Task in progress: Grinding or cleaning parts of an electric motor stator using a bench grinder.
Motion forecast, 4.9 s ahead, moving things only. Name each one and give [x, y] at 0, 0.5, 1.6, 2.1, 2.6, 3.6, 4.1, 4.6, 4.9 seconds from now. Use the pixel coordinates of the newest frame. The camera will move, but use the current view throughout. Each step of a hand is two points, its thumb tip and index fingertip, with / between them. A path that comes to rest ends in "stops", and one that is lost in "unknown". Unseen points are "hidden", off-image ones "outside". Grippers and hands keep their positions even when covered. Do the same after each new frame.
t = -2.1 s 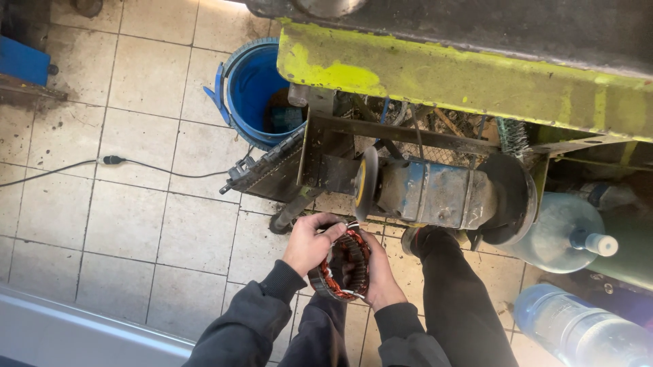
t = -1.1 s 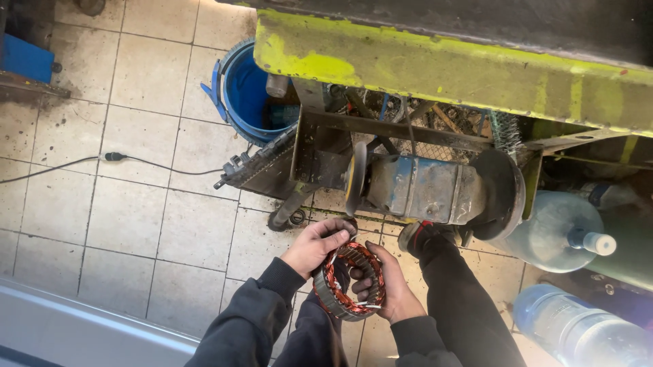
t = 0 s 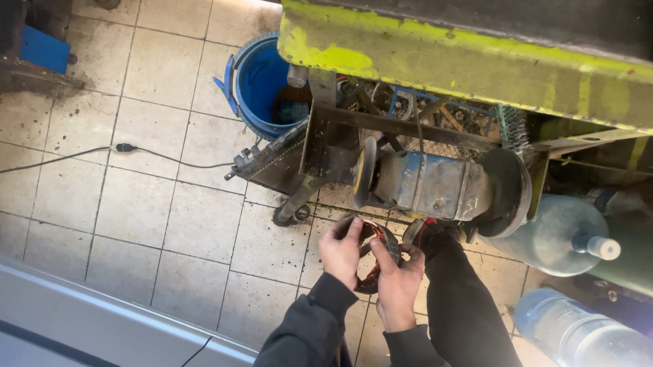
motor stator with copper windings: [369, 256] [371, 254] [371, 254] [371, 253] [369, 253] [371, 256] [360, 257] [349, 261] [335, 258]
left hand: [356, 222]/[355, 217] [361, 216]/[358, 216] [362, 218]/[360, 218] [363, 219]/[361, 219] [361, 218]/[359, 219] [364, 221]/[361, 223] [358, 252]/[350, 237] [290, 235]/[322, 230] [292, 236]/[307, 230]
right hand: [377, 243]/[397, 243] [379, 241]/[401, 241] [378, 243]/[400, 242] [378, 244]/[399, 243] [376, 244]/[398, 242] [378, 247]/[399, 246] [381, 248]/[392, 250] [387, 245]/[375, 254] [367, 235]/[377, 233]

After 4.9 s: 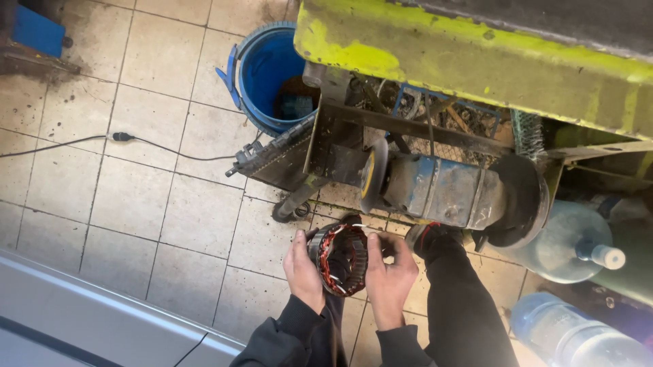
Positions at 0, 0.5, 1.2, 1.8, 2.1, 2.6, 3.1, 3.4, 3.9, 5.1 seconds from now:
motor stator with copper windings: [340, 259] [336, 257] [340, 255] [341, 255] [340, 254] [338, 257] [334, 293] [345, 272] [326, 263] [333, 252]
left hand: [296, 235]/[311, 229] [301, 239]/[311, 232] [310, 236]/[315, 229] [314, 237]/[315, 229] [315, 237]/[315, 229] [312, 241]/[313, 234] [305, 239]/[322, 262] [306, 235]/[332, 243] [294, 230]/[309, 237] [299, 221]/[316, 220]
right hand: [373, 236]/[383, 235] [356, 224]/[360, 222] [358, 219]/[362, 219] [357, 220]/[361, 219] [356, 221]/[361, 219] [356, 224]/[360, 221] [383, 246]/[372, 237] [381, 237]/[369, 245] [369, 234]/[365, 228] [365, 231]/[367, 228]

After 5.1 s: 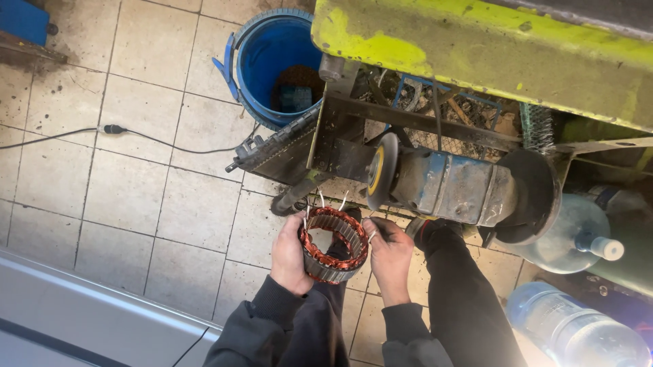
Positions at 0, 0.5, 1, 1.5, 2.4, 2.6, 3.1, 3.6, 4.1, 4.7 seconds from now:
left hand: [298, 213]/[316, 212] [296, 208]/[314, 207] [296, 211]/[311, 212] [290, 225]/[307, 221] [299, 228]/[301, 218] [301, 232]/[300, 219] [311, 234]/[300, 216] stops
right hand: [365, 223]/[367, 220] [367, 215]/[370, 211] [368, 217]/[370, 213] [363, 222]/[368, 215] [362, 231]/[363, 224] [379, 237]/[365, 225] [362, 216]/[365, 213] stops

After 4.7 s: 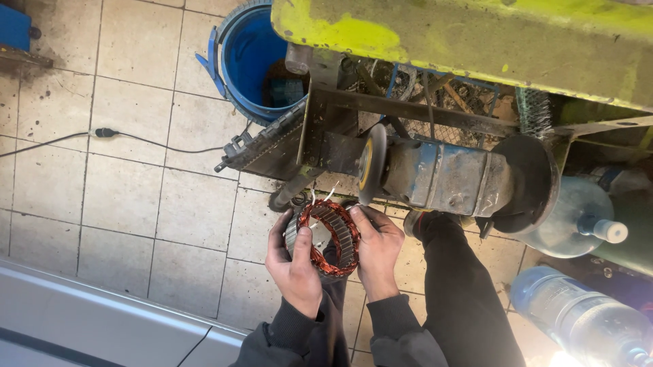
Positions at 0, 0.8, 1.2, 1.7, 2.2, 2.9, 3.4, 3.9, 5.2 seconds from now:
motor stator with copper windings: [322, 239] [328, 266] [332, 265] [362, 282] [363, 257] [354, 252] [351, 252] [351, 261] [360, 247]
left hand: [304, 230]/[291, 212] [288, 246]/[298, 234] [292, 249]/[298, 233] [309, 236]/[327, 231] [351, 224]/[349, 218] [360, 203]/[365, 202] [355, 205]/[357, 205] [357, 214]/[363, 208] [364, 206]/[358, 207]
right hand: [355, 211]/[358, 206] [367, 227]/[354, 231] [386, 230]/[360, 224] [386, 255]/[370, 245] [377, 247]/[365, 236] [359, 237]/[346, 230] [360, 230]/[349, 231] [357, 243]/[347, 234] [367, 227]/[355, 226]

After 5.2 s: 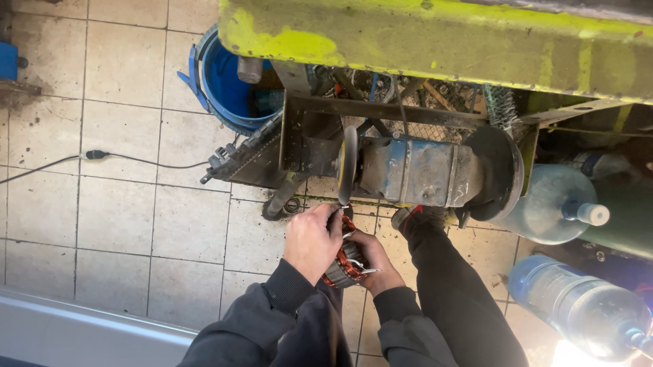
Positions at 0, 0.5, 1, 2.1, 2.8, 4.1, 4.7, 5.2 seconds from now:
motor stator with copper windings: [342, 253] [341, 253] [345, 257] [370, 255] [372, 253] [369, 251] [369, 251] [357, 261]
left hand: [339, 213]/[334, 214] [342, 213]/[334, 219] [329, 217]/[327, 212] [348, 217]/[347, 214] [352, 213]/[349, 211] [352, 214]/[350, 213] [351, 215]/[348, 214] [326, 241]/[321, 229]
right hand: [350, 233]/[339, 233] [352, 231]/[342, 232] [368, 243]/[362, 243] [366, 259]/[400, 243] [366, 260]/[403, 245] [366, 260]/[402, 244] [365, 260]/[400, 244] [369, 267]/[393, 244]

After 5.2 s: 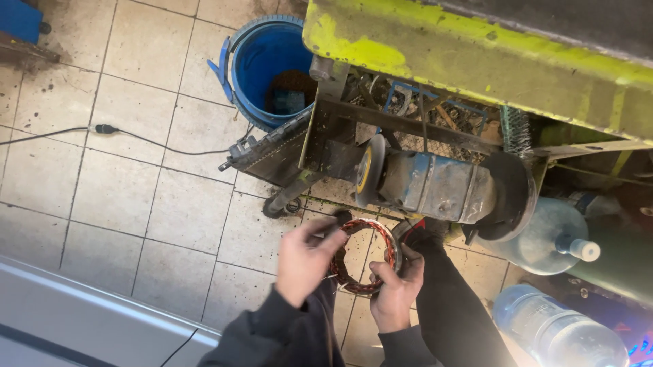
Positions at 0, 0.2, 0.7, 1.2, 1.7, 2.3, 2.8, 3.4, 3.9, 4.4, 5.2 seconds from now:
motor stator with copper windings: [365, 257] [359, 261] [314, 264] [326, 241] [325, 233] [324, 233] [324, 233] [323, 250] [328, 258] [331, 247] [327, 252]
left hand: [339, 234]/[334, 222] [301, 233]/[300, 227] [286, 220]/[291, 237] [306, 199]/[312, 212] [306, 192]/[310, 202] [307, 193]/[309, 203] [308, 194]/[312, 204] [304, 210]/[304, 224] [306, 221]/[309, 232] [305, 216]/[307, 219] [301, 225]/[303, 227]
right hand: [375, 264]/[400, 246] [378, 269]/[393, 251] [372, 237]/[365, 229] [364, 219]/[364, 214] [365, 220]/[364, 216] [355, 214]/[357, 210] [356, 216]/[360, 210] [354, 226]/[357, 219] [358, 227]/[362, 222] [350, 215]/[354, 216] [345, 220]/[352, 219]

